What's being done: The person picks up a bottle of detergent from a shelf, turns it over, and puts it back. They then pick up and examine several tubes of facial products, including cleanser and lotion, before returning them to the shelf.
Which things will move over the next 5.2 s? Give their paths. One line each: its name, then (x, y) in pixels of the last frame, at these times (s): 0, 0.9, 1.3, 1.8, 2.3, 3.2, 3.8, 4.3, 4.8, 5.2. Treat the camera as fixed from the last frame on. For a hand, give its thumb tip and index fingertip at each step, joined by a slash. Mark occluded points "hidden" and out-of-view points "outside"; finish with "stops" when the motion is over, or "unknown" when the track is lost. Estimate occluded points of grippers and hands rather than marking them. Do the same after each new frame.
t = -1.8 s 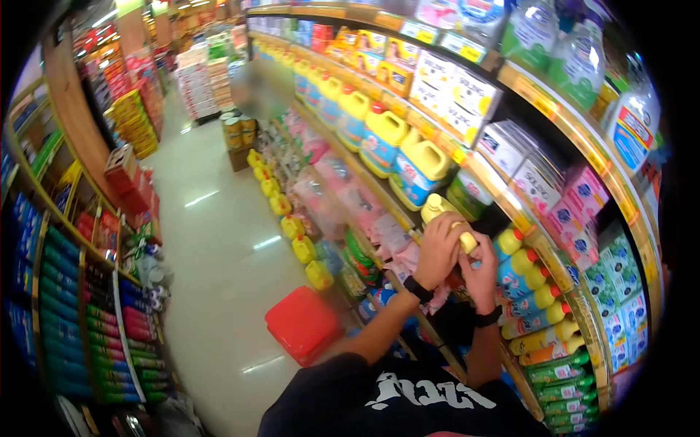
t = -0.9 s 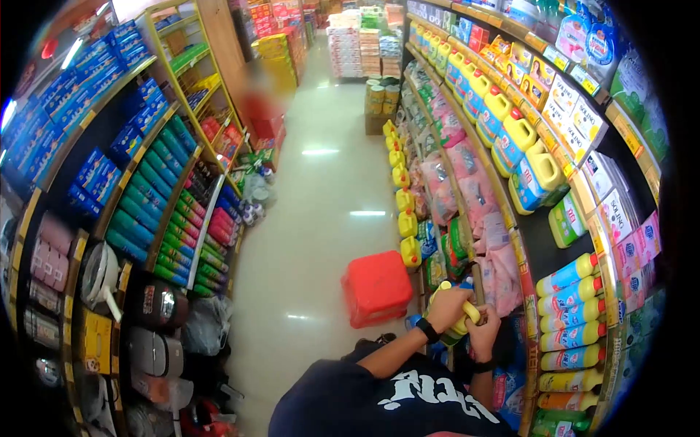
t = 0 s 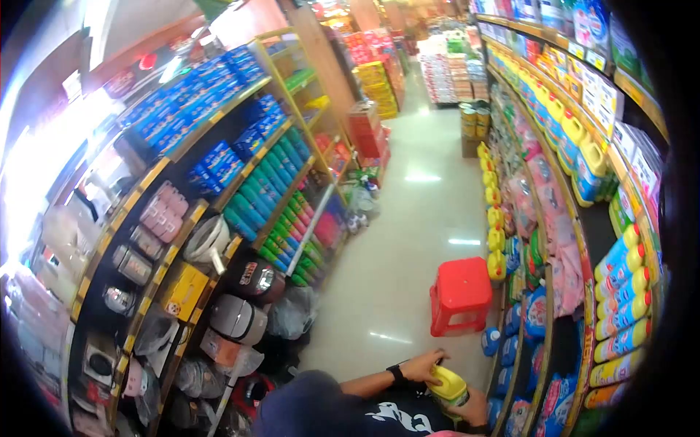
yellow detergent jug with green label: (451, 392) (296, 276) (270, 253) (321, 223) (376, 183) (402, 126) (394, 86) (406, 75) (434, 67) (442, 71)
left hand: (440, 383)/(447, 359) (276, 289)/(284, 259) (272, 271)/(266, 259) (313, 215)/(310, 226) (368, 171)/(367, 176) (392, 121)/(395, 128) (383, 89)/(386, 82) (398, 78)/(398, 74) (427, 69)/(430, 65) (437, 71)/(441, 72)
right hand: (446, 407)/(459, 388) (314, 290)/(312, 268) (276, 249)/(280, 241) (337, 211)/(327, 220) (391, 180)/(381, 183) (410, 120)/(407, 125) (397, 92)/(401, 83) (408, 77)/(407, 72) (435, 69)/(435, 66) (442, 72)/(444, 71)

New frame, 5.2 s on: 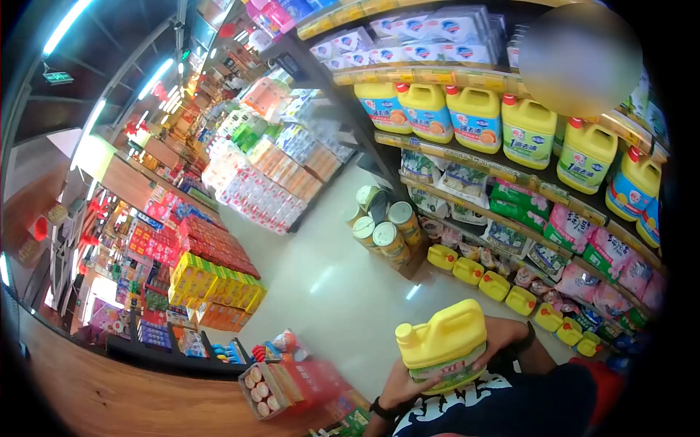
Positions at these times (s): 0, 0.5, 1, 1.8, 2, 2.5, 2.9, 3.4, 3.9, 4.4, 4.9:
yellow detergent jug with green label: (444, 349) (325, 282) (286, 290) (263, 200) (274, 181) (290, 184) (265, 167) (266, 168) (278, 145) (290, 139) (276, 157)
left hand: (441, 374)/(434, 346) (320, 304)/(321, 280) (279, 298)/(290, 298) (252, 201)/(255, 202) (261, 180)/(264, 180) (277, 184)/(283, 191) (253, 172)/(262, 169) (254, 174)/(264, 173) (271, 146)/(277, 146) (285, 138)/(292, 140) (273, 154)/(282, 157)
right hand: (471, 371)/(446, 342) (343, 301)/(329, 271) (277, 278)/(289, 288) (269, 193)/(270, 203) (282, 181)/(284, 187) (293, 178)/(298, 189) (263, 165)/(272, 172) (264, 164)/(270, 173) (274, 141)/(279, 148) (284, 136)/(290, 146) (269, 153)/(277, 158)

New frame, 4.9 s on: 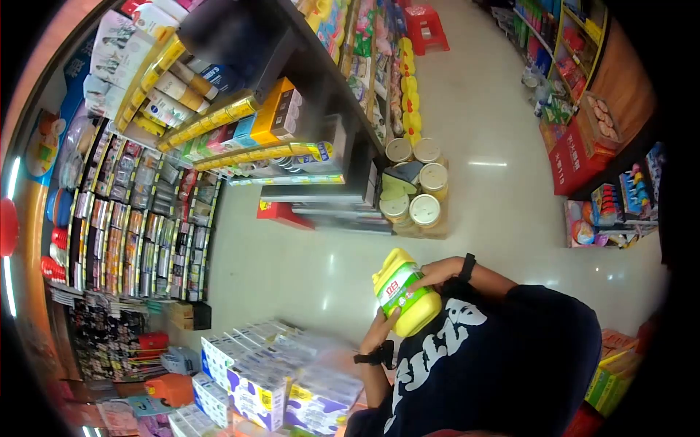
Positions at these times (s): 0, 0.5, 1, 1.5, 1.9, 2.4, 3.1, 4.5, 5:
yellow detergent jug with green label: (406, 293) (485, 314) (514, 265) (555, 172) (556, 132) (530, 57) (500, 21) outside outside
left hand: (399, 308)/(395, 302) (476, 329)/(473, 320) (513, 277)/(503, 267) (562, 167)/(550, 166) (561, 121)/(551, 127) (527, 54)/(517, 55) (496, 17)/(490, 15) outside outside
right hand: (407, 290)/(406, 291) (488, 313)/(497, 315) (533, 260)/(524, 265) (570, 165)/(561, 178) (568, 122)/(566, 144) (541, 51)/(538, 57) (509, 19)/(504, 17) outside outside

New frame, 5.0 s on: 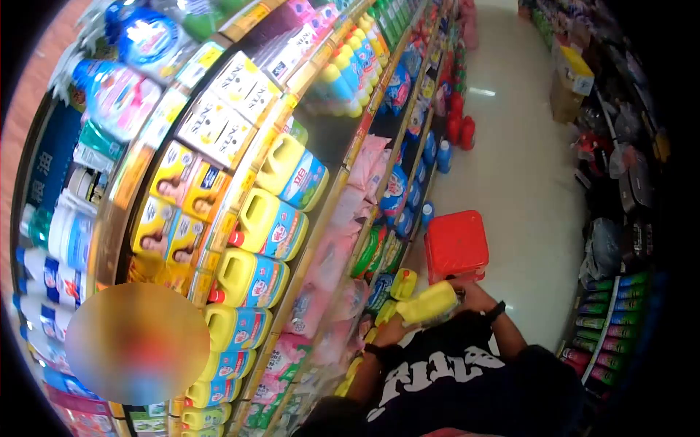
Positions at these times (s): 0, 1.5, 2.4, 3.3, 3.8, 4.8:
yellow detergent jug with green label: (428, 305) (316, 131) hidden hidden hidden hidden
left hand: (420, 328)/(418, 308) (387, 156)/(378, 152) (416, 407)/(420, 403) outside outside outside
right hand: (452, 315)/(444, 289) (347, 132)/(343, 117) (425, 305)/(432, 312) outside outside outside

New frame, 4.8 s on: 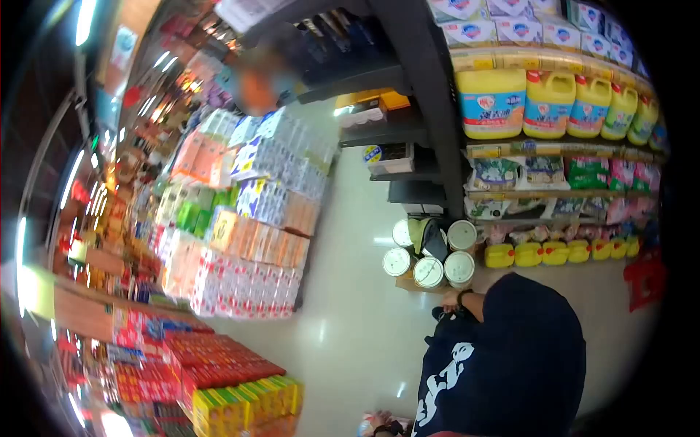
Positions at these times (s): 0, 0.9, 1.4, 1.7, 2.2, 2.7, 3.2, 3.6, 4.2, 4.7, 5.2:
navy and silver MEN'S facial cleanser tube: hidden (293, 60) (293, 60) (293, 60) (293, 60) (293, 60) (293, 60) (293, 60) (276, 77) (267, 108) (257, 102)
left hand: (378, 405)/(385, 405) (304, 309)/(308, 311) (308, 270)/(309, 274) (279, 210)/(281, 212) (323, 202)/(321, 205) (329, 161)/(326, 163) (306, 103)/(310, 104) (281, 72)/(281, 59) (284, 92)/(288, 71) (257, 103)/(283, 94) (252, 110)/(271, 104)
right hand: (439, 305)/(445, 309) (388, 264)/(390, 270) (369, 270)/(373, 276) (348, 228)/(349, 236) (371, 211)/(370, 216) (365, 193)/(366, 195) (274, 95)/(277, 95) (287, 76)/(290, 75) (271, 87)/(276, 88) (261, 105)/(269, 106) (248, 104)/(253, 101)

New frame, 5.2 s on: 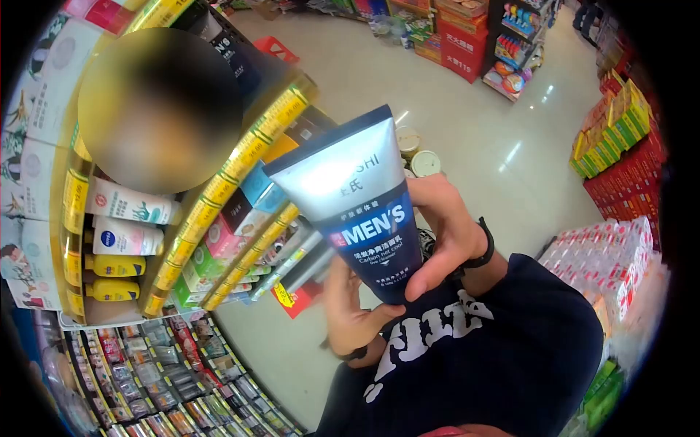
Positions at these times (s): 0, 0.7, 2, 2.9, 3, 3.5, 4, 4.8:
navy and silver MEN'S facial cleanser tube: (365, 219) (426, 346) (492, 369) (604, 329) (608, 327) (607, 333) (614, 325) (609, 318)
left hand: (408, 305)/(354, 237) (431, 387)/(395, 343) (468, 393)/(454, 372) (588, 369)/(583, 339) (591, 367)/(588, 338) (591, 376)/(592, 347) (598, 362)/(602, 335) (603, 343)/(604, 326)
right hand: (399, 301)/(365, 206) (429, 387)/(417, 322) (483, 405)/(481, 355) (601, 358)/(603, 317) (605, 355)/(607, 319) (604, 362)/(600, 341) (608, 350)/(607, 329) (606, 287)/(596, 288)

